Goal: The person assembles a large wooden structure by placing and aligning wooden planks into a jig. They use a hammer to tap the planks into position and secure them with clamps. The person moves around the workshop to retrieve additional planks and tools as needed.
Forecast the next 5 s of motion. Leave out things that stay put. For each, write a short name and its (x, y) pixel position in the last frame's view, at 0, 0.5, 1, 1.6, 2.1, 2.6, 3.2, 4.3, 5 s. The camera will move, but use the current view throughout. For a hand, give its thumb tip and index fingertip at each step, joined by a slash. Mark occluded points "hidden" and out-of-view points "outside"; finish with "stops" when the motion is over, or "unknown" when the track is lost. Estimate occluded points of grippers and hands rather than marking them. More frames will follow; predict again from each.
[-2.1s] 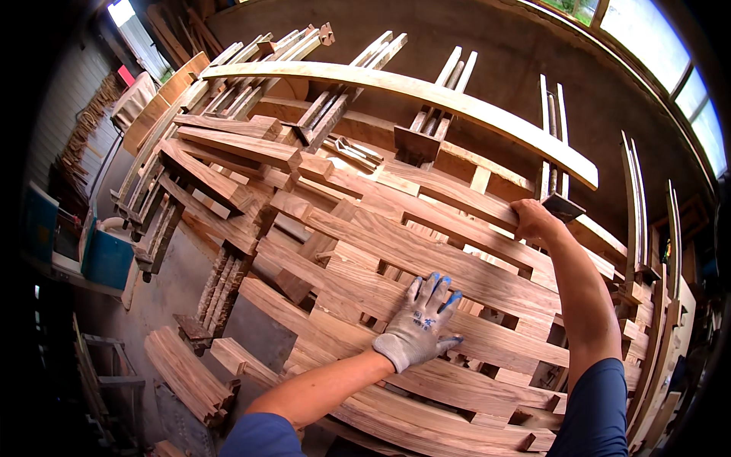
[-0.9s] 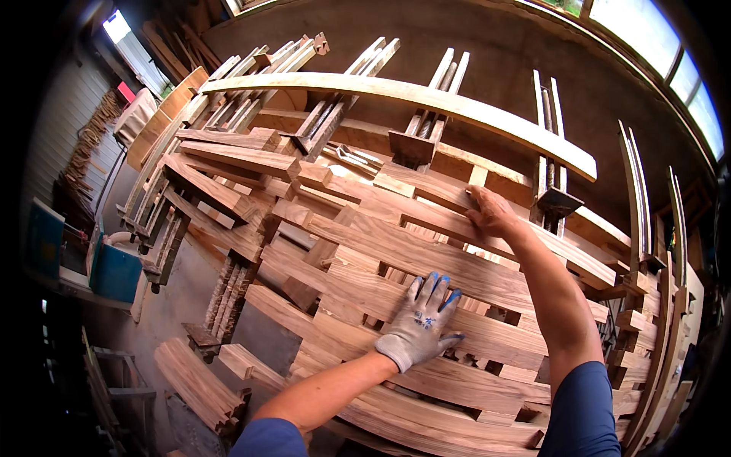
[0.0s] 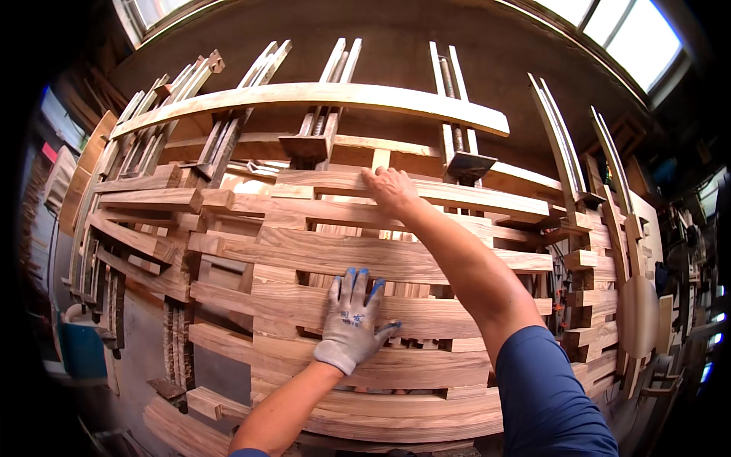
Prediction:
wooden plank with end blocks: (411, 190) (441, 180) (435, 177) (422, 188) (419, 200) (423, 199) (417, 204) (431, 203) (431, 203)
wooden plank with end blocks: (371, 424) (371, 424) (371, 424) (371, 424) (371, 424) (371, 424) (371, 424) (371, 424) (464, 399)
right hand: (382, 198)/(376, 176) (427, 187)/(421, 172) (428, 195)/(421, 171) (396, 203)/(411, 194) (385, 200)/(403, 201) (385, 196)/(404, 202) (363, 198)/(394, 199) (485, 444)/(496, 426) (503, 428)/(521, 418)

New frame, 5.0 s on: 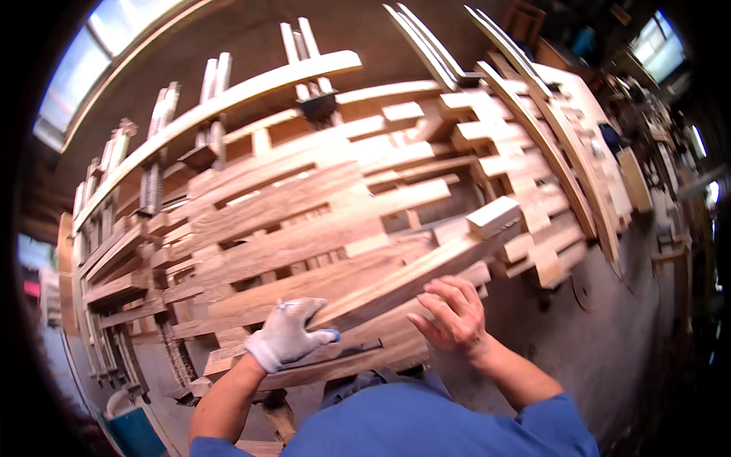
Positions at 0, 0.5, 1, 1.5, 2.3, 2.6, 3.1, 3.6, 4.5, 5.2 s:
wooden plank with end blocks: (371, 295) (315, 223) (273, 140) (266, 135) (255, 153) (257, 154) (258, 153) (254, 149) (237, 142) (237, 142)
wooden clamp crank handle: (281, 420) (281, 420) (281, 420) (281, 420) (281, 420) (281, 420) (281, 420) (281, 420) (281, 420) (285, 389)
left hand: (338, 336)/(326, 302) (296, 244)/(295, 207) (265, 152)/(269, 119) (256, 140)/(259, 127) (246, 153)/(251, 140) (242, 154)/(250, 142) (243, 148)/(251, 142) (244, 158)/(245, 138) (248, 393)/(229, 376) (210, 414)/(190, 404)
right hand: (417, 313)/(426, 296) (419, 221)/(414, 178) (330, 135)/(326, 120) (295, 134)/(290, 113) (288, 196)/(290, 173) (290, 204)/(291, 178) (290, 204)/(292, 179) (291, 202)/(294, 179) (303, 428)/(299, 399) (337, 388)/(332, 380)

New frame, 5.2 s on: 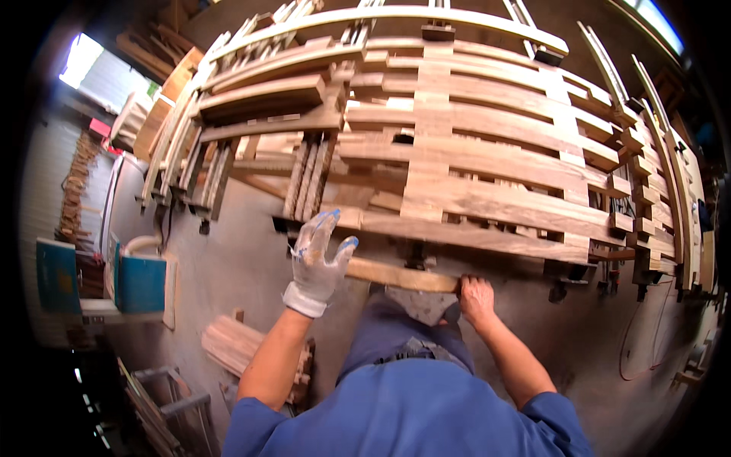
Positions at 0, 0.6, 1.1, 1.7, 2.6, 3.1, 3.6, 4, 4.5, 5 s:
wooden clamp crank handle: (402, 278) (432, 285) (410, 285) (400, 286) (417, 278) (424, 294) (403, 285) (398, 283) (393, 269) (398, 264)
left hand: (352, 241)/(338, 214) (447, 201)/(453, 170) (461, 196)/(465, 160) (463, 197)/(467, 161) unknown
right hand: (463, 293)/(464, 282) (391, 289)/(401, 280) (420, 306)/(387, 275) (412, 305)/(376, 278) (460, 324)/(448, 284) (435, 290)/(423, 279) (415, 304)/(378, 275) (373, 287)/(382, 288) (358, 284)/(378, 271) (402, 279)/(406, 271)

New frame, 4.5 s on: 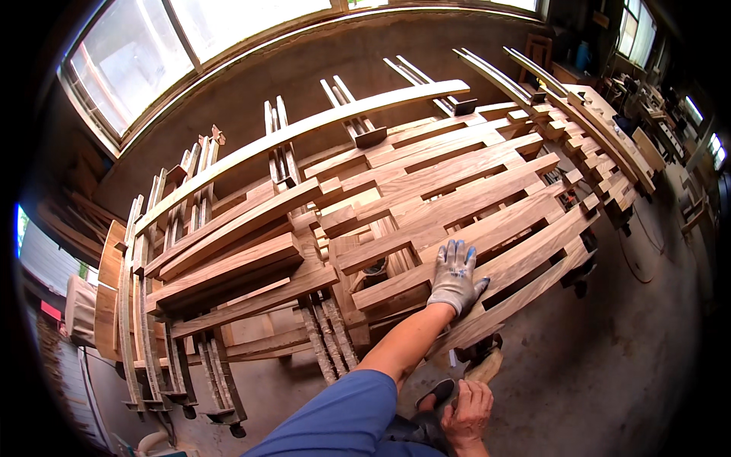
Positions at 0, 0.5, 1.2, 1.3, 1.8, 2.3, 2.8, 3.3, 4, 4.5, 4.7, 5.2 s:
right hand: (453, 401)/(465, 381) (491, 373)/(492, 366) (537, 341)/(534, 339) (534, 340)/(535, 333) (529, 327)/(534, 332) (532, 324)/(536, 330) (532, 323)/(535, 329) (528, 322)/(531, 328) (516, 321)/(519, 327) (520, 320)/(523, 329) (519, 321)/(523, 330) (511, 330)/(511, 336)

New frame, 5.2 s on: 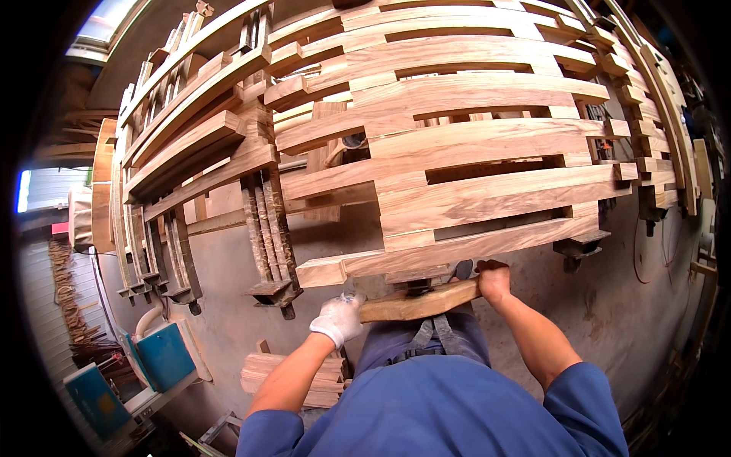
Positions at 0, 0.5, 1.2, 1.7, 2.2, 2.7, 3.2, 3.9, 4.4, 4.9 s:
wooden clamp crank handle: (420, 305) (413, 309) (426, 318) (533, 304) (553, 278) (552, 261) (538, 266) (548, 265) (545, 265) (584, 265)
left hand: (357, 319)/(359, 303) (356, 334)/(356, 320) (390, 354)/(390, 323) (496, 324)/(512, 291) (508, 297)/(514, 268) (508, 283)/(502, 264) (585, 274)/(587, 234) (547, 211)/(541, 169) stops
right hand: (478, 264)/(478, 270) (446, 264)/(445, 262) (477, 276)/(475, 279) (592, 289)/(586, 292) (597, 255)/(593, 255) (605, 235)/(601, 236) (531, 256)/(525, 250) (535, 264)/(530, 251) (577, 262)/(582, 240) (587, 285)/(586, 251)

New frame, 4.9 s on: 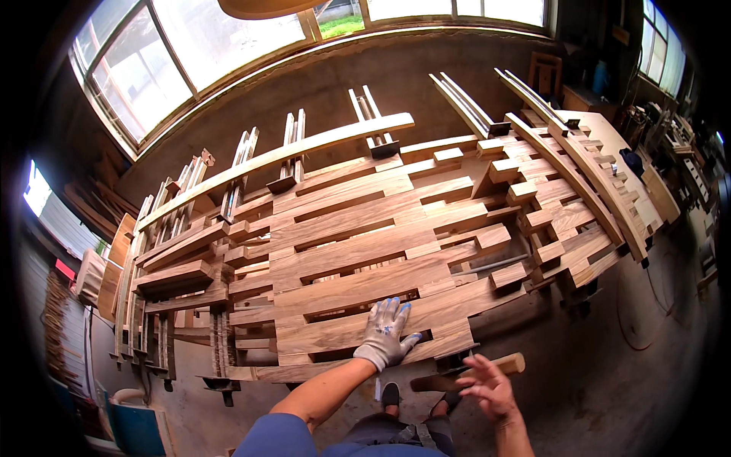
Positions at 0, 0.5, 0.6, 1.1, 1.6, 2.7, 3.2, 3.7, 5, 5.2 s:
wooden clamp crank handle: (466, 376) (460, 379) (450, 384) (455, 384) (467, 374) (455, 389) (468, 378) (459, 382) stops
right hand: (471, 393)/(470, 363) (413, 407)/(404, 401) (426, 411)/(406, 395) (459, 387)/(461, 372) (472, 398)/(470, 368) (469, 360)/(460, 358) (430, 389)/(431, 383) (411, 397)/(400, 394) outside outside

